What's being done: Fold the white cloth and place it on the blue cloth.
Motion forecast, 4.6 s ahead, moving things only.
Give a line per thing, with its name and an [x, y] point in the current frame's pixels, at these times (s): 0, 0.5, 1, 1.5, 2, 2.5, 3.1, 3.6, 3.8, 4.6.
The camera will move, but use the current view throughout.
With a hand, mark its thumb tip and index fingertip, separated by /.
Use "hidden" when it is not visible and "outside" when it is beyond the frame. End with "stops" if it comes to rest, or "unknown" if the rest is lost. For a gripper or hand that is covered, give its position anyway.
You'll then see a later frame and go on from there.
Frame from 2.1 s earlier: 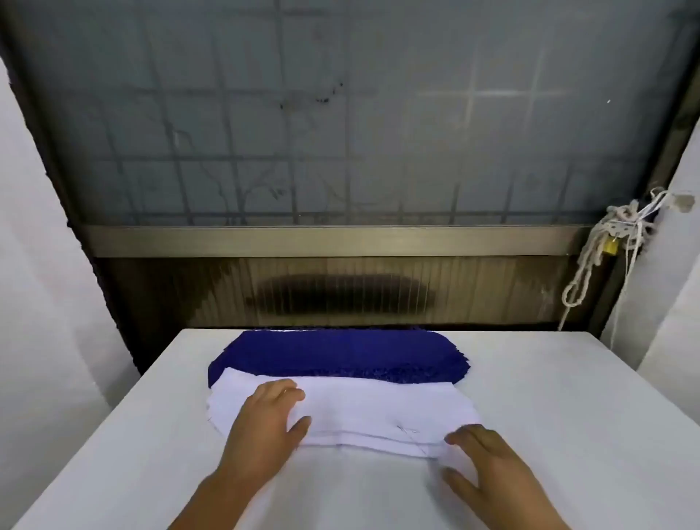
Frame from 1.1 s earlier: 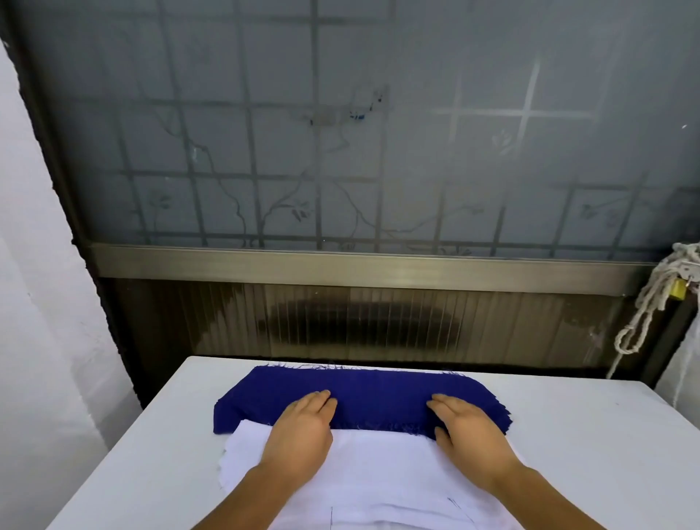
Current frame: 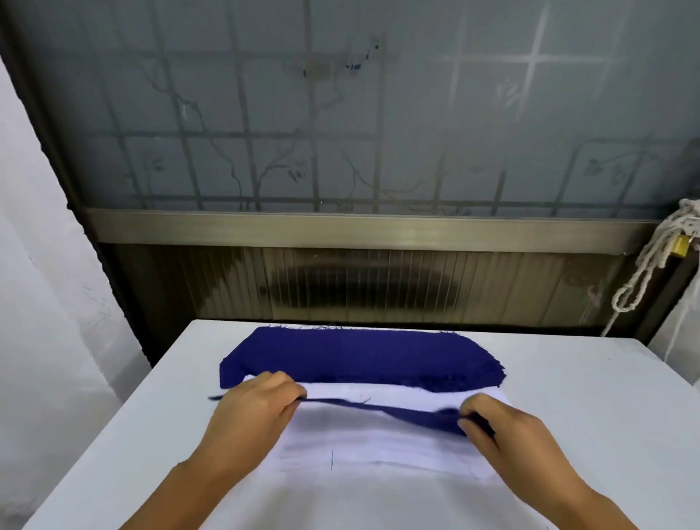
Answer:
blue cloth piece: [372, 410] [379, 476] outside outside stops
white cloth piece: [372, 432] [372, 432] [372, 432] [372, 432] [377, 421] [380, 423] [385, 508] [388, 497] [385, 526] [381, 527]
left hand: [299, 421]/[307, 412] [277, 452]/[280, 461] outside outside [322, 453]/[323, 421] [311, 453]/[317, 450] [288, 485]/[291, 488] [268, 524]/[286, 525] outside outside
right hand: [463, 425]/[464, 428] [501, 463]/[494, 469] outside outside [452, 459]/[443, 423] [469, 463]/[459, 452] [488, 490]/[482, 497] [523, 525]/[500, 519] outside outside

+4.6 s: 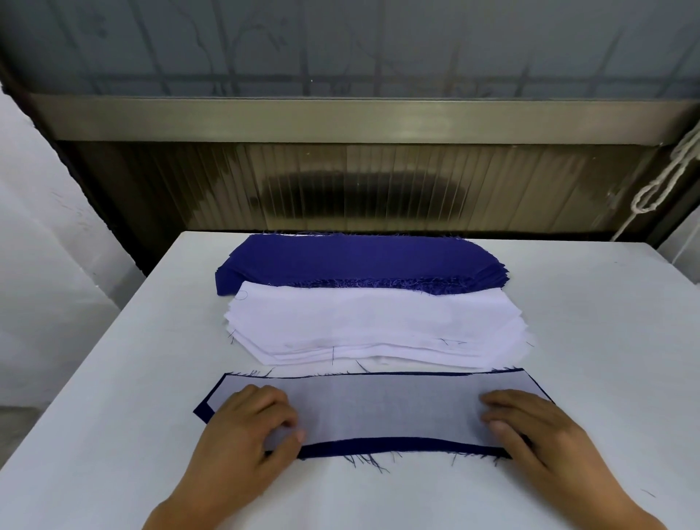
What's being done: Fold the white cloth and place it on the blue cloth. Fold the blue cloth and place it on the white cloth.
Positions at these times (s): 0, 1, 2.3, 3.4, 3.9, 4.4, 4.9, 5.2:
white cloth piece: [374, 318] [377, 318] [381, 313] [383, 350] [381, 400] [383, 401] [381, 403] [378, 406]
left hand: [300, 427]/[294, 434] [304, 346]/[307, 338] [302, 342]/[308, 340] [257, 357]/[273, 354] [273, 432]/[289, 430] [280, 428]/[288, 430] [301, 416]/[289, 428] [299, 420]/[290, 427]
right hand: [495, 422]/[484, 424] [466, 345]/[458, 341] [464, 335]/[456, 339] [508, 357]/[493, 358] [505, 407]/[490, 416] [506, 412]/[497, 418] [484, 409]/[480, 418] [479, 423]/[473, 417]

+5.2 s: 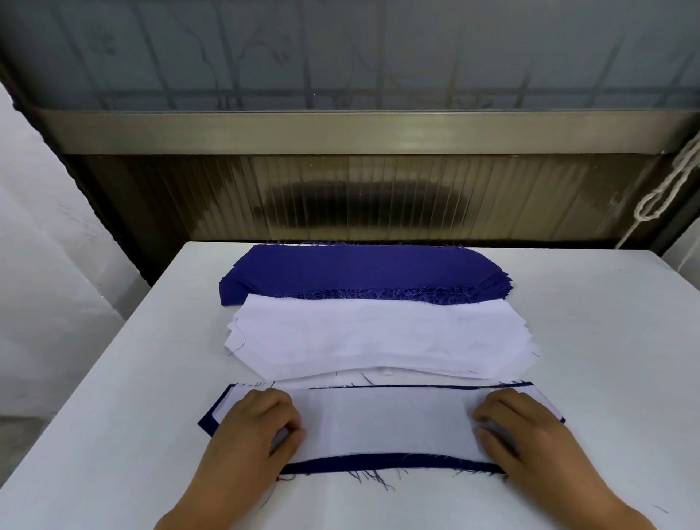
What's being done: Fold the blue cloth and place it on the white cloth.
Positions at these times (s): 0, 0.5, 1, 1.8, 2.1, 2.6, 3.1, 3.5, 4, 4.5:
blue cloth piece: [366, 268] [366, 268] [373, 267] [375, 265] [375, 267] [386, 282] [391, 402] [396, 379] [386, 422] [387, 426]
left hand: [302, 432]/[294, 440] [307, 319]/[311, 303] [307, 313]/[317, 301] [324, 283]/[333, 281] [328, 288]/[325, 282] [309, 285]/[315, 279] [294, 385]/[309, 386] [276, 421]/[279, 412] [297, 464]/[287, 453] [288, 466]/[285, 462]
right hand: [485, 435]/[479, 429] [470, 324]/[467, 310] [454, 283]/[444, 277] [453, 283]/[446, 282] [454, 281]/[448, 279] [477, 295]/[463, 287] [497, 377]/[489, 389] [534, 387]/[513, 381] [517, 444]/[500, 439] [495, 450]/[502, 448]

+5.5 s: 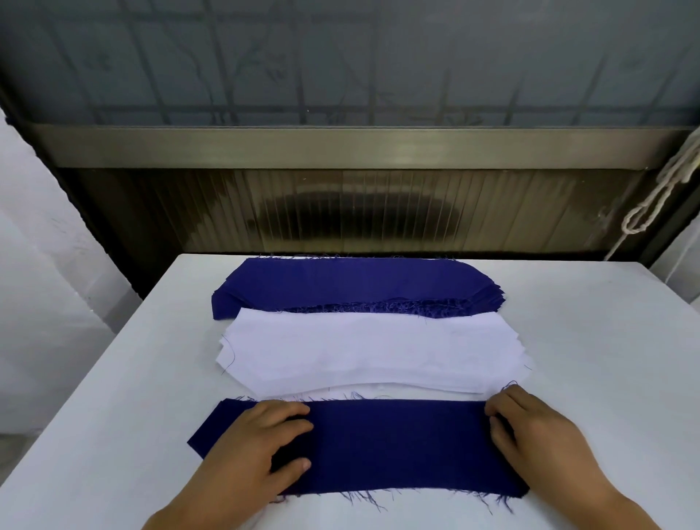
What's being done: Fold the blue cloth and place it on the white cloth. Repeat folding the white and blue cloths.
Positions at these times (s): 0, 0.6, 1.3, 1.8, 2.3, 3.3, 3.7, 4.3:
blue cloth piece: [359, 281] [359, 281] [359, 281] [359, 281] [364, 279] [378, 445] [381, 360] [379, 441]
left hand: [308, 464]/[317, 429] [310, 394]/[313, 389] [327, 385]/[323, 351] [319, 315]/[320, 291] [306, 312]/[313, 307] [283, 403]/[291, 408] [263, 394]/[270, 384] [278, 469]/[290, 467]
right hand: [502, 434]/[497, 428] [464, 386]/[457, 368] [446, 393]/[438, 365] [438, 303]/[435, 277] [437, 298]/[434, 299] [474, 413]/[467, 423] [505, 380]/[490, 378] [507, 458]/[495, 455]

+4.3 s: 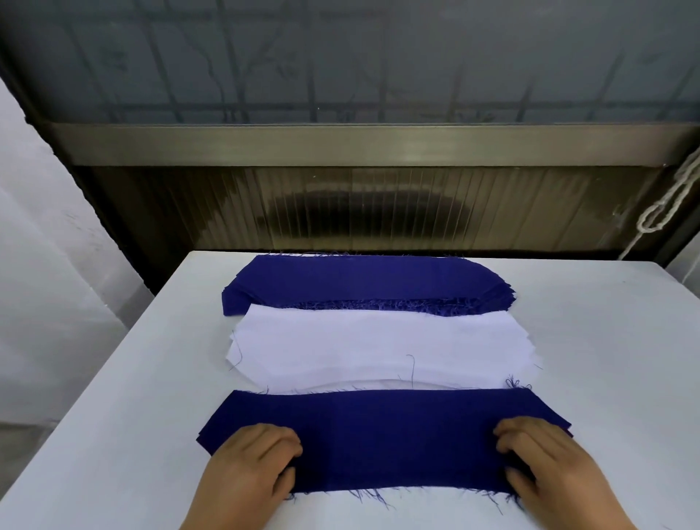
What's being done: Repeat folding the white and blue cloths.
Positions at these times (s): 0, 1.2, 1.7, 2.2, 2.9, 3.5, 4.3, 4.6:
blue cloth piece: [388, 438] [386, 445] [393, 456] stops
white cloth piece: [382, 346] [382, 346] [382, 346] [388, 333] [391, 334] [393, 382] [392, 443] [393, 437]
left hand: [288, 464]/[299, 462] [271, 449]/[273, 450] [353, 383]/[355, 340] [350, 375]/[350, 354] [306, 362]/[321, 354] [269, 365]/[279, 369] [273, 458]/[299, 447] [274, 457]/[297, 446]
right hand: [518, 458]/[506, 455] [507, 431]/[516, 440] [445, 389]/[437, 354] [461, 363]/[453, 360] [479, 359]/[469, 363] [508, 371]/[495, 377] [511, 439]/[486, 442] [507, 442]/[485, 445]

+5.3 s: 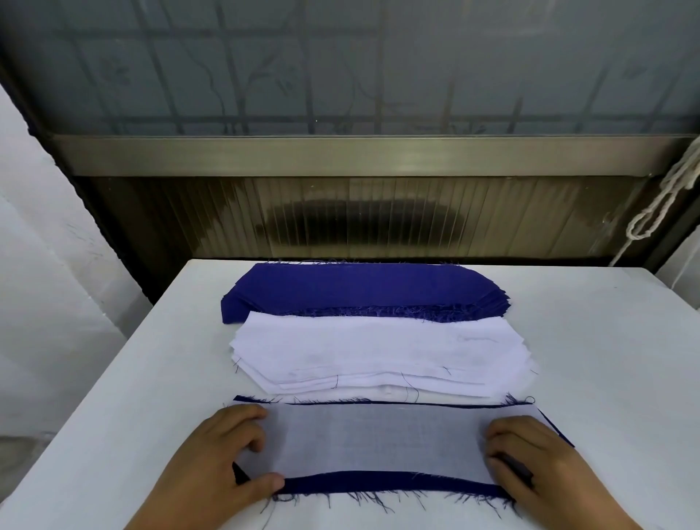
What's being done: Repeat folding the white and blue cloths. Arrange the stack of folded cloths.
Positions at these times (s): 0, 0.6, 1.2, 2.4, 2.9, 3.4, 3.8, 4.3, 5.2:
white cloth piece: [383, 438] [398, 436] [398, 436] [398, 436] [398, 436] [398, 436] hidden hidden hidden
white cloth piece: [380, 346] [380, 346] [385, 345] [397, 467] [387, 404] [385, 434] [387, 438] stops
left hand: [278, 486]/[259, 465] [308, 404]/[309, 398] [329, 381]/[335, 367] [303, 425]/[308, 429] [279, 415]/[287, 418] [278, 441]/[289, 449] [273, 462]/[290, 464] [331, 433]/[332, 436] [333, 302]/[335, 274]
right hand: [494, 449]/[488, 453] [488, 403]/[480, 383] [467, 379]/[456, 366] [487, 437]/[484, 450] [499, 422]/[485, 426] [496, 442]/[487, 453] [483, 465]/[492, 463] [454, 445]/[448, 435] [437, 305]/[432, 280]

